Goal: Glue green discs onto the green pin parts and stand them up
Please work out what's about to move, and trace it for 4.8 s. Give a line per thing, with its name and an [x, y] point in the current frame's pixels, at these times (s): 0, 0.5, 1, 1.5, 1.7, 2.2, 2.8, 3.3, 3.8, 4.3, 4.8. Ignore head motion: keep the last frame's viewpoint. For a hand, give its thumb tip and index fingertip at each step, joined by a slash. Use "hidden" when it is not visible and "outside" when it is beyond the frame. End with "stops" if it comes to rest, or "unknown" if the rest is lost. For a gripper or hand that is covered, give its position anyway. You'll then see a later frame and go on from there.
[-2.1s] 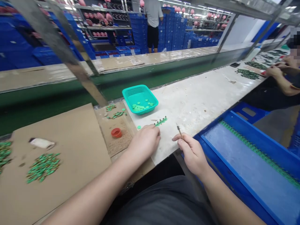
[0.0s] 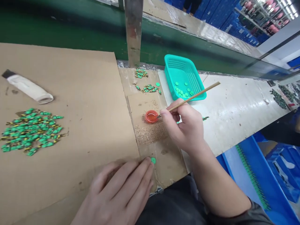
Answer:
wooden glue applicator with metal tip: [188, 100] [183, 102] [181, 103] [206, 118] [200, 157] [196, 170] [194, 169] [194, 167] [215, 138] [172, 97] [178, 97]
left hand: [144, 184]/[153, 173] [141, 189]/[156, 177] [146, 188]/[153, 175] [141, 190]/[155, 173] [144, 187]/[154, 170] [149, 185]/[156, 170] [148, 186]/[156, 172] [148, 185]/[156, 172] [149, 183]/[156, 169] [146, 184]/[155, 172] [147, 184]/[155, 170]
right hand: [164, 111]/[168, 122] [157, 112]/[162, 122] [157, 112]/[162, 122] [165, 124]/[168, 131] [167, 153]/[168, 160] [163, 165]/[162, 172] [161, 164]/[161, 171] [161, 162]/[161, 171] [173, 140]/[174, 145] [154, 109]/[162, 117] [157, 109]/[164, 119]

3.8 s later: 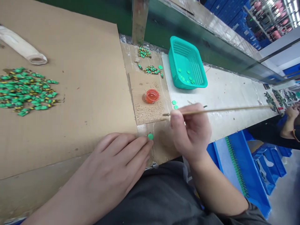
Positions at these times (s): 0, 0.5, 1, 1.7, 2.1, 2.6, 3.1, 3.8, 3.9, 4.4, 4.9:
wooden glue applicator with metal tip: [213, 111] [174, 74] [181, 73] [187, 135] [185, 135] [197, 123] [177, 71] [176, 71] [178, 71] [194, 126] [185, 130]
right hand: [172, 114]/[173, 119] [154, 85]/[162, 95] [158, 84]/[165, 96] [160, 135]/[159, 141] [157, 136]/[157, 142] [163, 127]/[166, 133] [155, 84]/[163, 96] [153, 84]/[160, 96] [154, 84]/[161, 95] [164, 132]/[164, 138] [158, 136]/[159, 143]

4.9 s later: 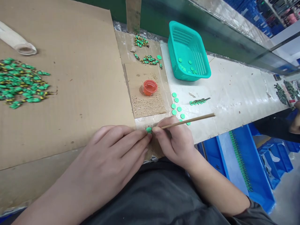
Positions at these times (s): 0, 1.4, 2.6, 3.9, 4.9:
wooden glue applicator with metal tip: [184, 122] [200, 125] [179, 154] [203, 151] [185, 114]
green disc: [149, 129] [149, 131] [147, 146] hidden [154, 135]
green and gold pin part: hidden hidden hidden [159, 170] [151, 132]
left hand: [143, 149]/[154, 141] [146, 150]/[155, 138] outside [156, 177]/[158, 169] [148, 136]/[151, 135]
right hand: [155, 129]/[156, 136] [172, 124]/[170, 125] [154, 144]/[152, 147] [164, 197]/[169, 157] [182, 124]/[178, 126]

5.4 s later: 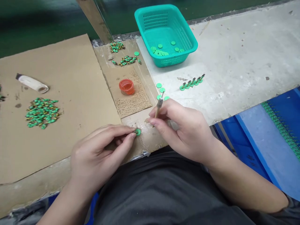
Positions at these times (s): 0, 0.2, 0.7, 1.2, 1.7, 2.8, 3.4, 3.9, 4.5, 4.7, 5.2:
wooden glue applicator with metal tip: [158, 108] [163, 112] [168, 116] [154, 115] [150, 122] [173, 101] [166, 105] [142, 103] [186, 117] [185, 121] [178, 126]
green disc: [138, 132] [139, 134] [135, 145] [135, 146] hidden [141, 136] [139, 141] [137, 142] [135, 143] [114, 162] hidden
green and gold pin part: [135, 131] [136, 132] [137, 132] [138, 134] hidden [139, 132] hidden hidden [138, 133] [127, 140] [117, 150]
left hand: [132, 135]/[135, 133] [134, 136]/[136, 136] [133, 134]/[135, 136] [133, 135]/[136, 137] [132, 135]/[133, 140] [138, 134]/[138, 132] [138, 135]/[137, 138] [138, 135]/[135, 139] [135, 134]/[138, 136] [124, 132]/[125, 141] [116, 138]/[122, 149]
right hand: [151, 121]/[152, 124] [150, 125]/[151, 125] [142, 131]/[149, 139] [128, 137]/[135, 138] [127, 139]/[129, 143] [143, 128]/[149, 136] [136, 131]/[142, 136] [131, 131]/[133, 136] [152, 132]/[156, 141] [153, 133]/[155, 143] [152, 134]/[154, 144]

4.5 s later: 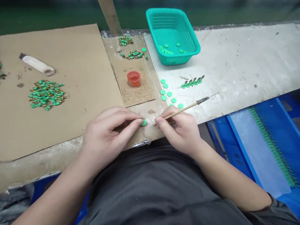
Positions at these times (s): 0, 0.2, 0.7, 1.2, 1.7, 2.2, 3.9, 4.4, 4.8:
wooden glue applicator with metal tip: [187, 108] [185, 111] [179, 115] [197, 128] [211, 128] [236, 114] [154, 13] [134, 41] [132, 35]
green disc: [144, 123] [138, 130] [132, 136] [181, 95] [202, 82] [201, 85] stops
green and gold pin part: [142, 121] [134, 124] [129, 127] [179, 89] [194, 85] [204, 82] stops
green disc: [181, 106] [181, 106] [181, 106] [181, 106] [181, 106] [181, 104] [139, 122] [139, 120] [139, 119]
left hand: [140, 120]/[142, 123] [133, 115]/[132, 125] [132, 114]/[132, 128] [181, 85]/[172, 92] [206, 76]/[202, 80] [184, 97]/[181, 100] [127, 136]/[137, 127] unknown
right hand: [156, 119]/[158, 128] [156, 120]/[158, 130] [155, 121]/[156, 131] [179, 131]/[177, 136] [196, 129]/[193, 135] [229, 118]/[215, 121] [128, 37]/[129, 47] [114, 57]/[124, 71] [113, 55]/[122, 69]

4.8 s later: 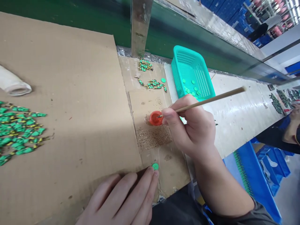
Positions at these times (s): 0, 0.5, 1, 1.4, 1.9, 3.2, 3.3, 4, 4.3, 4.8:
wooden glue applicator with metal tip: [199, 104] [226, 205] [211, 196] [211, 194] [210, 190] [191, 103] [191, 102] [233, 179] [213, 184] [206, 178]
right hand: [164, 110]/[168, 125] [186, 192]/[181, 191] [173, 187]/[174, 194] [173, 186]/[174, 193] [171, 183]/[173, 191] [167, 110]/[172, 124] [167, 110]/[172, 124] [190, 172]/[187, 178] [177, 184]/[177, 190] [173, 181]/[174, 189]

